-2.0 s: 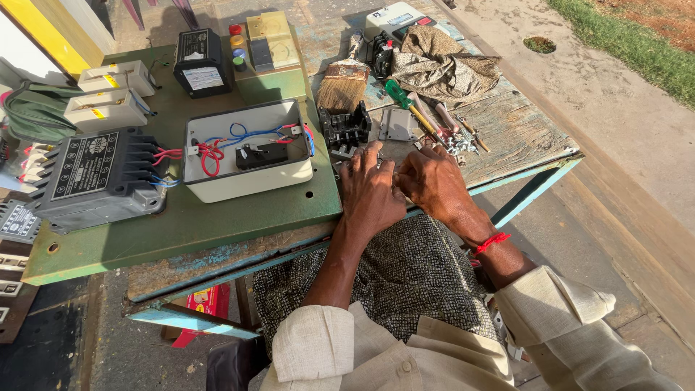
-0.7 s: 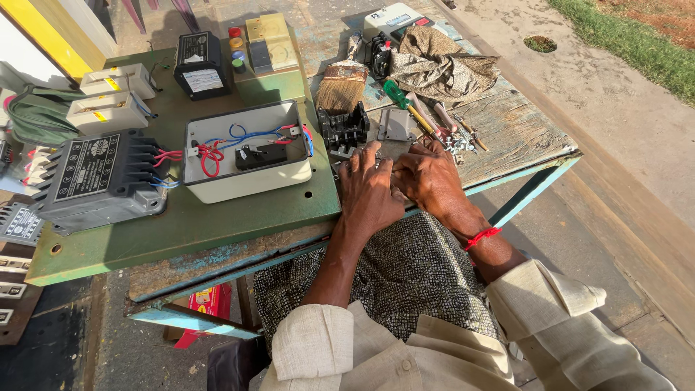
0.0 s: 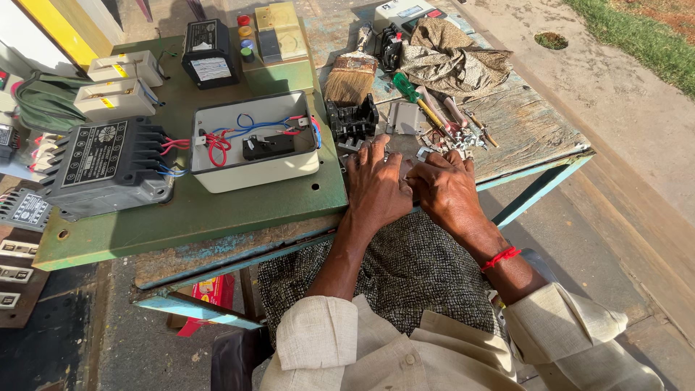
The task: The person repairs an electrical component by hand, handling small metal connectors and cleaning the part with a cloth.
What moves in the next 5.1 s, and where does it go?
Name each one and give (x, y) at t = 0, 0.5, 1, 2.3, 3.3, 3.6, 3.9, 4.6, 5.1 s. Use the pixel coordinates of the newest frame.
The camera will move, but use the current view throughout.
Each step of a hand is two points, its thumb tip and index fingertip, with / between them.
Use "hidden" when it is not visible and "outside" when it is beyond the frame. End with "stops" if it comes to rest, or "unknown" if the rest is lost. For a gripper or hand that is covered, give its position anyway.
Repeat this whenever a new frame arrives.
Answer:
right hand: (412, 185)/(414, 182) (413, 187)/(414, 183) (410, 181)/(414, 176) (408, 182)/(413, 176) (409, 183)/(414, 180) (402, 172)/(409, 169) (409, 183)/(413, 181) (404, 175)/(407, 172) (401, 174)/(408, 172)

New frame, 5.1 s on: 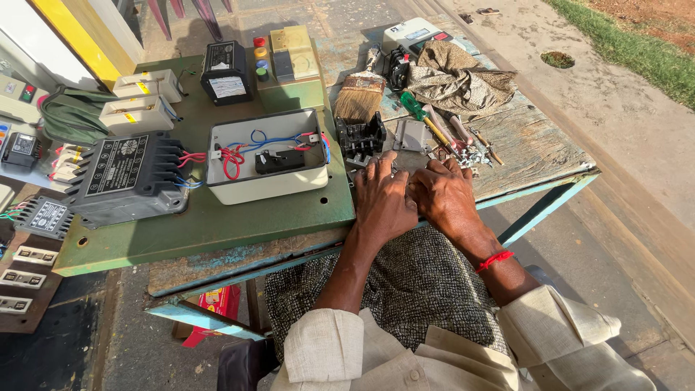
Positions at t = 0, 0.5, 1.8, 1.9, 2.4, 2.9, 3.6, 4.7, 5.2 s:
right hand: (411, 188)/(418, 186) (411, 190)/(417, 187) (413, 188)/(417, 184) (412, 193)/(419, 188) (414, 192)/(422, 187) (414, 194)/(422, 189) (431, 185)/(437, 181) (475, 166)/(465, 153) (439, 184)/(447, 170)

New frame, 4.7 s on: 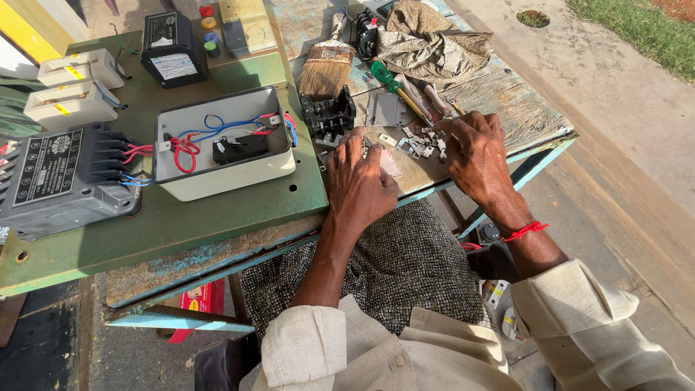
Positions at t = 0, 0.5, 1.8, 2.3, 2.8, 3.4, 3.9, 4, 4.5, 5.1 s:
grey plastic cover plate: (383, 109) (383, 109) (383, 109) (383, 109) (383, 109) (383, 109) (386, 114) (389, 118) (392, 49) (375, 108)
white plastic part with square hole: hidden hidden hidden (361, 170) (361, 170) (357, 175) (364, 187) stops
left hand: (384, 181)/(374, 148) (394, 183)/(376, 153) (395, 184)/(376, 157) (354, 181)/(346, 138) (330, 169)/(338, 140) (345, 167)/(344, 145) (356, 139)/(354, 103) (356, 136)/(352, 100) (363, 140)/(347, 90) (354, 137)/(340, 87)
right hand: (448, 139)/(437, 125) (412, 161)/(419, 144) (422, 111)/(422, 98) (397, 186)/(398, 161) (370, 171)/(377, 144) (382, 157)/(381, 141) (391, 146)/(392, 97) (392, 153)/(386, 96) (399, 65)/(396, 47) (383, 100)/(385, 88)

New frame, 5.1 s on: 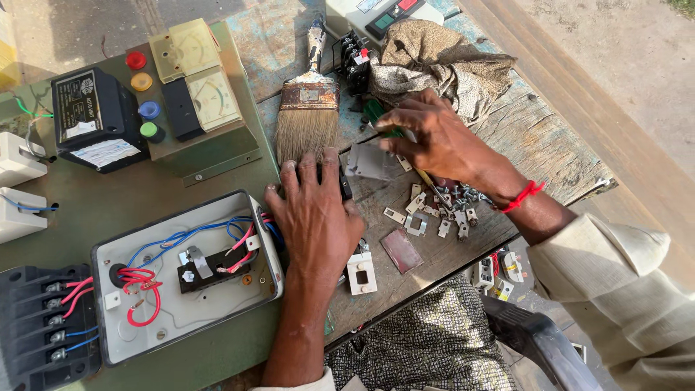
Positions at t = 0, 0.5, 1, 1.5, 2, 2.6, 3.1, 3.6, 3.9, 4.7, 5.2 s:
small metal contact strip: hidden (404, 155) (410, 154) (406, 233) (404, 236) (401, 243) (405, 251) hidden hidden hidden hidden
left hand: (349, 208)/(326, 149) (392, 231)/(378, 203) (412, 264)/(385, 231) (408, 271)/(389, 232) (399, 267)/(388, 240) (391, 265)/(385, 238) (389, 265)/(385, 239) (392, 250)/(385, 239) (385, 251)/(381, 243) (397, 245)/(380, 237) (388, 244)/(379, 228)
right hand: (382, 152)/(383, 132) (405, 172)/(407, 150) (419, 163)/(431, 161) (415, 253)/(422, 245) (408, 251)/(409, 232) (409, 260)/(409, 246) (411, 260)/(411, 251) (403, 246)/(403, 239) (411, 246)/(412, 245) (403, 243)/(408, 240) (393, 231)/(397, 223)

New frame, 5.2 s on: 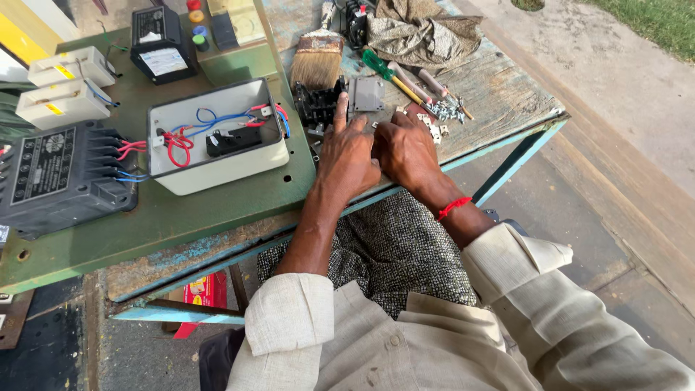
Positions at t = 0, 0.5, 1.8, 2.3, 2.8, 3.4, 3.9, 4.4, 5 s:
right hand: (378, 147)/(382, 140) (378, 147)/(382, 141) (378, 152)/(384, 144) (380, 150)/(387, 144) (386, 155)/(392, 147) (389, 157)/(395, 153) (384, 156)/(389, 150) (380, 151)/(387, 142) (382, 152)/(391, 147)

